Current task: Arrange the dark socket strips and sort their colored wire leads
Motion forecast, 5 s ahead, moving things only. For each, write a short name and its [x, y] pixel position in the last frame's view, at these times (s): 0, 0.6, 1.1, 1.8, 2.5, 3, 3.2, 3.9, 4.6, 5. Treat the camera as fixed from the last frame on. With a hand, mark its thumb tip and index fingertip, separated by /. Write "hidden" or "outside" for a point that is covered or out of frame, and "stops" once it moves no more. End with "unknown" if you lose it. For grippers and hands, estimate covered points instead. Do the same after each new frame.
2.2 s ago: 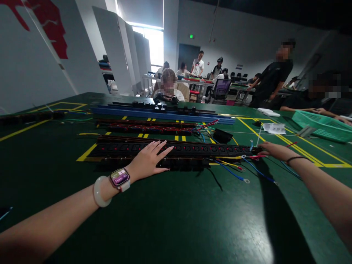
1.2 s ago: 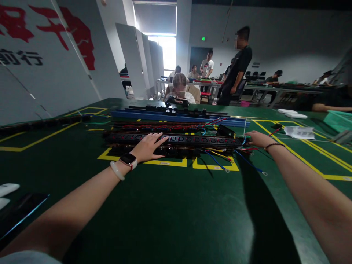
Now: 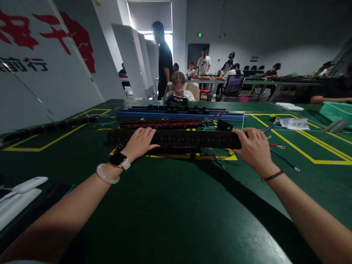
long dark socket strip with colored leads: [175, 139] [147, 171] [146, 169] [142, 178] [129, 172] [117, 176] [115, 173] [110, 176] [108, 177] [108, 179]
left hand: [160, 146]/[158, 132] [129, 175]/[128, 159] [128, 174]/[131, 161] [128, 186]/[134, 167] [116, 176]/[118, 163] [201, 244]/[199, 240] [218, 227]/[213, 250] [205, 207]/[206, 227] [203, 205]/[210, 231] [197, 194]/[207, 229]
right hand: [234, 144]/[232, 131] [205, 182]/[210, 169] [205, 185]/[202, 172] [230, 195]/[226, 179] [202, 199]/[206, 195] [191, 201]/[188, 177] [200, 202]/[206, 193] [201, 197]/[194, 197] [194, 200]/[194, 204] [194, 205]/[198, 204]

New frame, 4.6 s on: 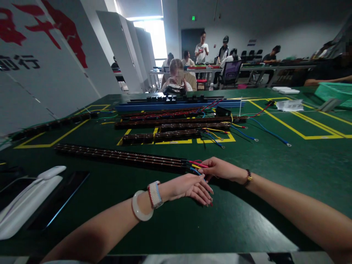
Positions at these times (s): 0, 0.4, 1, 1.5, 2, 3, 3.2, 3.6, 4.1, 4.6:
left hand: [206, 175]/[212, 194] [200, 167]/[210, 193] [205, 170]/[207, 180] [205, 167]/[209, 167] [201, 161]/[206, 164] [202, 163]/[209, 171] [203, 163]/[211, 170] [205, 164]/[211, 168] [204, 164]/[210, 167] [199, 160]/[196, 173]
right hand: [198, 172]/[198, 176] [198, 176]/[202, 177] [201, 171]/[195, 164] [201, 166]/[196, 162] [199, 165]/[195, 166] [202, 165]/[202, 170] [203, 168]/[201, 172] [205, 167]/[203, 172] [205, 164]/[209, 169] [196, 141]/[202, 149]

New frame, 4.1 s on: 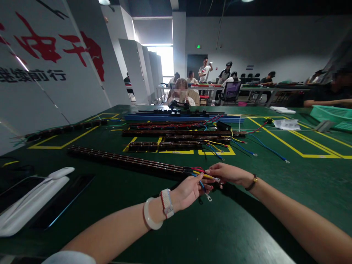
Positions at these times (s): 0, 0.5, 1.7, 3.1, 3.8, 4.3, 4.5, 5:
left hand: [205, 174]/[211, 177] [201, 170]/[197, 182] [199, 177]/[205, 179] [200, 178]/[202, 181] [203, 178]/[196, 193] [200, 183]/[191, 195] [201, 185]/[190, 192] [204, 185]/[200, 195]
right hand: [206, 173]/[209, 180] [198, 152]/[203, 160] [205, 179]/[213, 183] [201, 160]/[201, 159] [199, 163]/[202, 166] stops

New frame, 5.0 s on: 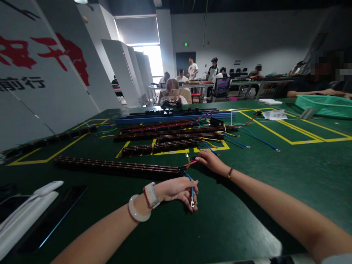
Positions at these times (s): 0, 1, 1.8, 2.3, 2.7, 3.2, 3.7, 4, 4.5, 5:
left hand: [201, 182]/[198, 193] [195, 174]/[203, 186] [194, 173]/[198, 186] [197, 173]/[202, 179] [199, 174]/[207, 178] [197, 178]/[200, 179] [195, 170]/[197, 173] [197, 170]/[200, 173] [197, 170]/[203, 174] [198, 169]/[207, 175]
right hand: [195, 160]/[197, 162] [189, 161]/[187, 159] [201, 161]/[195, 155] [200, 166]/[199, 166] [200, 173]/[207, 178] [199, 177]/[204, 181] [204, 177]/[201, 177] [203, 178]/[199, 176] [204, 177]/[201, 178] [197, 174]/[202, 178]

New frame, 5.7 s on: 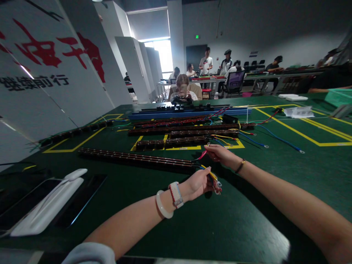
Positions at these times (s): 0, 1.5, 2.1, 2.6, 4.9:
long dark socket strip with colored leads: [137, 159] [128, 164] [117, 164] [136, 157] [118, 169]
left hand: [210, 167]/[217, 179] [211, 169]/[216, 179] [210, 168]/[215, 178] [210, 170]/[214, 176] outside
right hand: [204, 146]/[211, 152] [202, 153]/[209, 158] [191, 148]/[202, 155] [206, 148]/[209, 155] [178, 172]/[187, 162]

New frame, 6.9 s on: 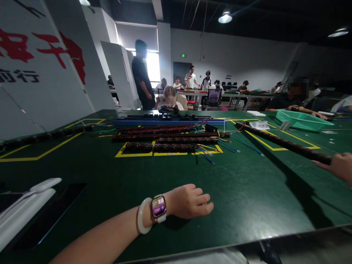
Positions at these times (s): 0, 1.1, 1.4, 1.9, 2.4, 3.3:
long dark socket strip with colored leads: [286, 144] [251, 138] stops
short dark socket strip with colored leads: [161, 148] [162, 146] [160, 147] [156, 150] [136, 165] [131, 165]
left hand: [205, 210]/[211, 206] [200, 204]/[202, 198] [201, 203]/[204, 198] [201, 200]/[206, 193] [205, 223]/[209, 220] [185, 166]/[199, 188]
right hand: [307, 156]/[334, 172] [199, 153]/[203, 150] [197, 152]/[203, 155] [190, 166]/[194, 170] [178, 175]/[183, 181] [186, 172]/[183, 176]

